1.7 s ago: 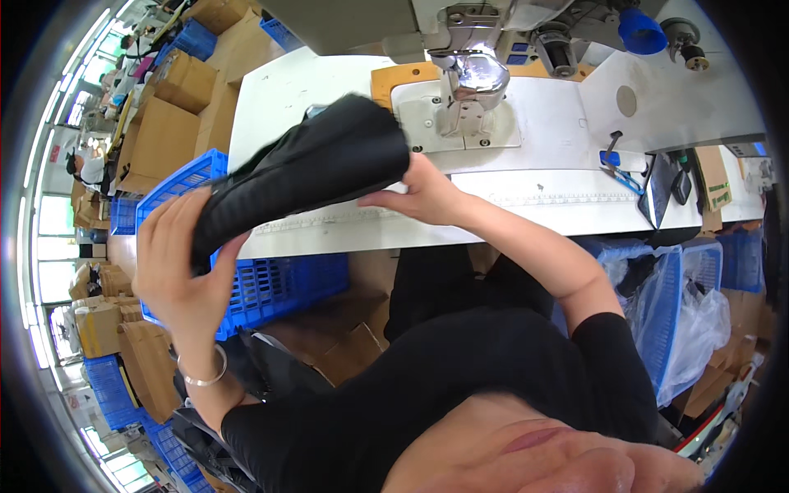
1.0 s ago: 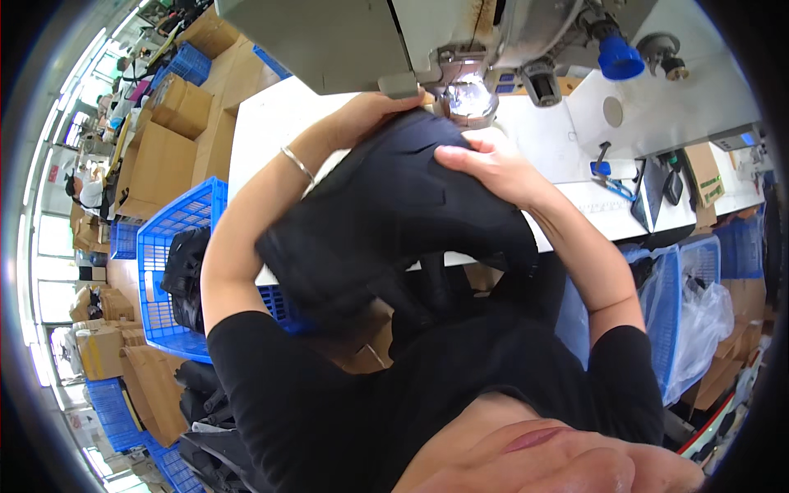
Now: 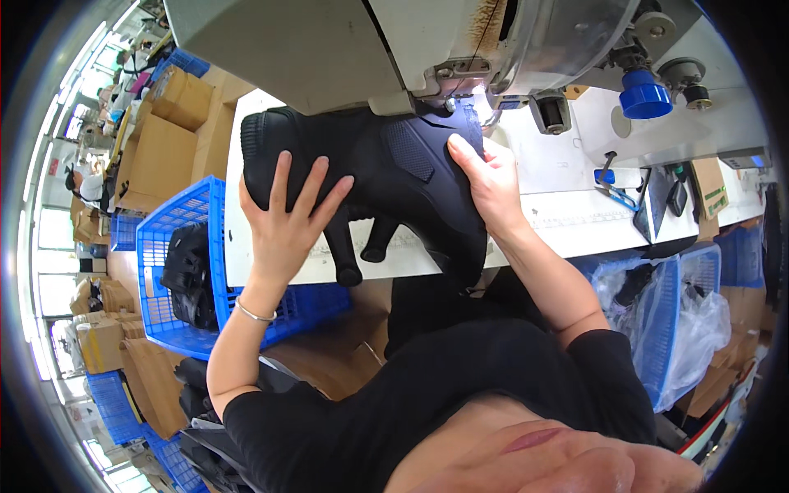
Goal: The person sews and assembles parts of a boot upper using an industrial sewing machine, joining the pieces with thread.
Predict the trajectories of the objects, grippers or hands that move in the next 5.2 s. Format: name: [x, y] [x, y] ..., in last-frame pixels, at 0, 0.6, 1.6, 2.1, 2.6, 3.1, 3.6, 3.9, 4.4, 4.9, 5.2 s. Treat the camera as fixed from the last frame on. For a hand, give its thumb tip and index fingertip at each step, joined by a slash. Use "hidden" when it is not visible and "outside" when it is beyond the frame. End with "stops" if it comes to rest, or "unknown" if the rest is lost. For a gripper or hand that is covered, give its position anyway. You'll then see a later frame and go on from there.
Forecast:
black boot upper with two straps: [376, 166] [375, 160] [409, 152] [405, 139] [219, 271] outside [323, 480] [309, 472] [322, 457] stops
left hand: [317, 205]/[347, 177] [294, 182]/[342, 156] [290, 133]/[338, 100] [326, 122]/[361, 91] [203, 234]/[220, 192] outside [369, 490]/[343, 491] [364, 485]/[330, 475] [351, 457]/[325, 452] [333, 470]/[307, 466] [340, 458]/[310, 451]
right hand: [451, 142]/[439, 143] [444, 235]/[442, 236] [448, 149]/[439, 161] [485, 125]/[470, 119] [435, 164]/[416, 154] [413, 202]/[403, 198] [365, 472]/[349, 489] [340, 449]/[333, 468] [370, 439]/[361, 442] [365, 441]/[360, 437] [375, 429]/[372, 430]

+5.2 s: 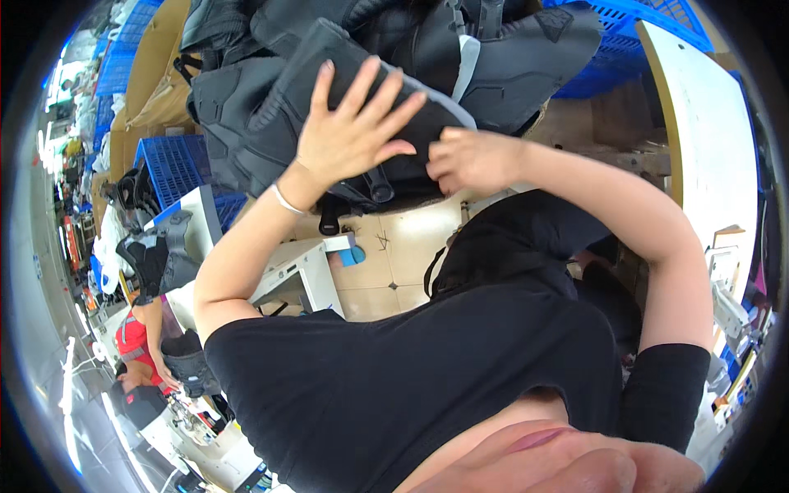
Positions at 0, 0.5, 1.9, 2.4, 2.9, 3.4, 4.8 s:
black boot upper with two straps: [351, 105] [356, 152] [351, 219] hidden hidden hidden hidden
black boot upper with two straps: hidden hidden outside hidden [684, 258] [626, 276] [616, 257]
left hand: [409, 148]/[421, 95] [457, 188]/[466, 175] outside unknown
right hand: [460, 192]/[455, 187] [504, 206]/[502, 191] [667, 304]/[665, 302] [665, 302]/[664, 301] [687, 315]/[682, 286] [623, 341]/[642, 319] [619, 314]/[631, 289]

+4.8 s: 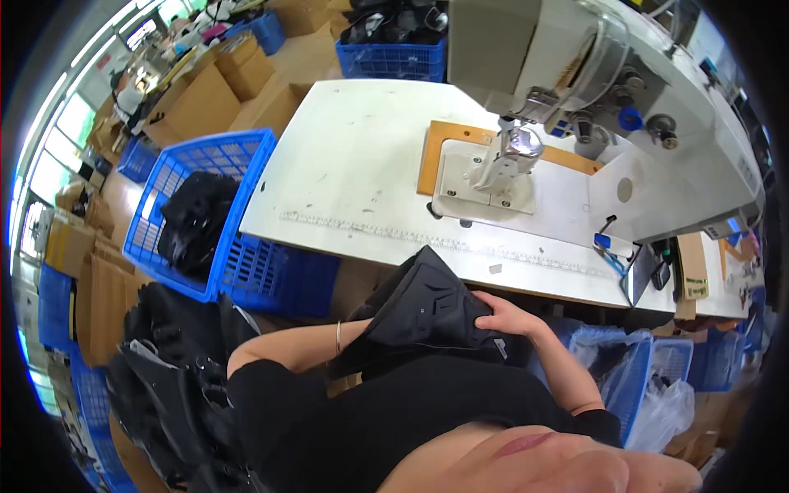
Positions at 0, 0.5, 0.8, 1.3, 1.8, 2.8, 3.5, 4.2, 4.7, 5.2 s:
black boot upper with two straps: [425, 314] [432, 309] [437, 306] [441, 311] [446, 315] [467, 326] [507, 265] [517, 268] [517, 264] [514, 262]
left hand: [439, 328]/[445, 307] [421, 298]/[417, 292] [417, 287]/[415, 287] [419, 320]/[420, 296] [422, 317]/[430, 296] [397, 336]/[408, 326] [408, 251]/[410, 237] [484, 242]/[491, 244] [488, 233]/[500, 242] [486, 229]/[496, 240]
right hand: [475, 325]/[467, 295] [476, 327]/[470, 298] [479, 330]/[473, 299] [481, 331]/[475, 300] [490, 332]/[481, 307] [508, 345]/[497, 309] [557, 260]/[552, 254] [551, 254]/[553, 218] [759, 253]/[755, 243] [757, 238]/[754, 236]

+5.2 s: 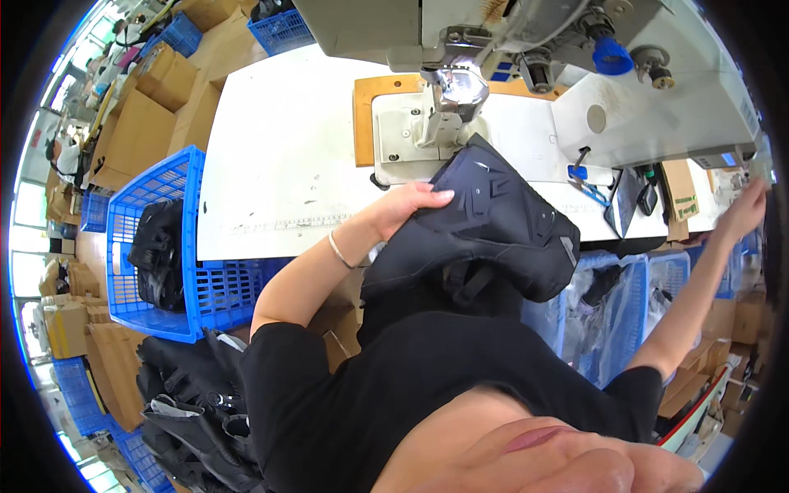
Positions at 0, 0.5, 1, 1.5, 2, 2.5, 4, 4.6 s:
black boot upper with two straps: [487, 222] [545, 171] [498, 123] [476, 122] [491, 119] [486, 122] [472, 120] [475, 120]
left hand: [448, 193]/[462, 200] [499, 148]/[512, 159] [423, 98]/[449, 111] [406, 98]/[419, 103] [409, 102]/[426, 109] [424, 99]/[429, 90] [420, 103]/[422, 88] [418, 104]/[420, 87]
right hand: [756, 178]/[751, 173] [630, 230]/[655, 204] [586, 99]/[590, 84] [568, 88]/[573, 80] [572, 97]/[574, 81] [565, 122]/[568, 91] [562, 119]/[568, 97] [561, 123]/[566, 106]

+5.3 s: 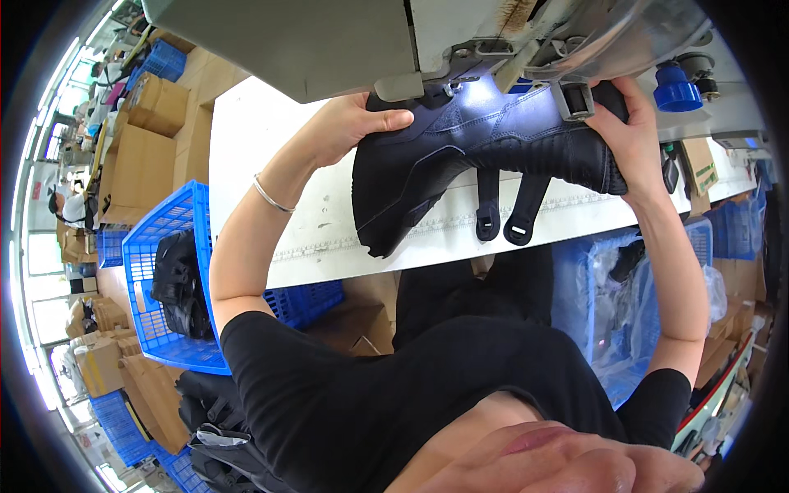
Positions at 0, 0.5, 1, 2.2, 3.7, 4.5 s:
black boot upper with two straps: [481, 129] [482, 121] [463, 127] [469, 137] [469, 137] [481, 136]
left hand: [414, 116]/[414, 93] [414, 110]/[416, 90] [411, 113]/[418, 101] [431, 129]/[428, 158] [438, 135]/[443, 148] [440, 125]/[447, 135]
right hand: [580, 102]/[582, 82] [580, 78]/[576, 66] [540, 148]/[515, 113] [535, 109]/[531, 99] [496, 103]/[477, 107] [500, 85]/[478, 106]

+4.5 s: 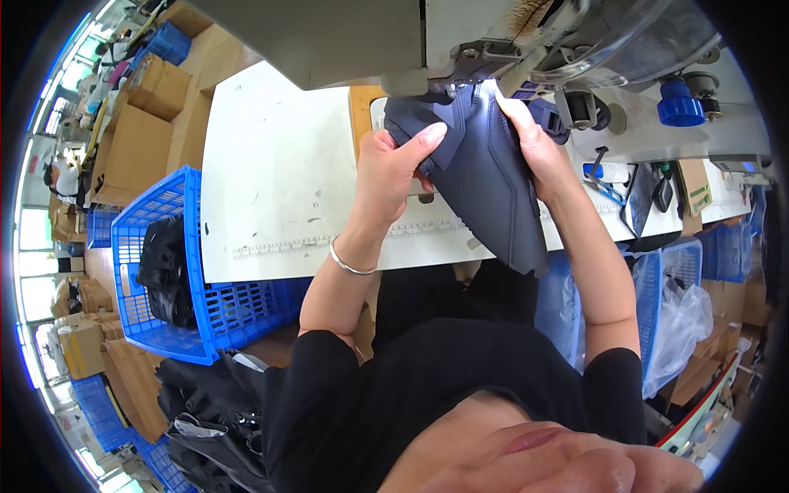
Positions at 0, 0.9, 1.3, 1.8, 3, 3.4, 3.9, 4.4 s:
black boot upper with two straps: [478, 142] [482, 138] [484, 129] [472, 118] [471, 108] [462, 103] [376, 150] [387, 189]
left hand: [439, 128]/[445, 138] [431, 103]/[437, 98] [429, 98]/[439, 99] [432, 101]/[443, 95] [431, 94]/[436, 126] [390, 105]/[395, 141] [332, 182]/[318, 141] [346, 245]/[330, 195]
right hand: [502, 93]/[477, 113] [494, 97]/[487, 91] [492, 86]/[486, 82] [498, 188]/[496, 140] [521, 126]/[490, 98] [506, 116]/[495, 103] [432, 167]/[428, 156] [466, 164]/[457, 175]

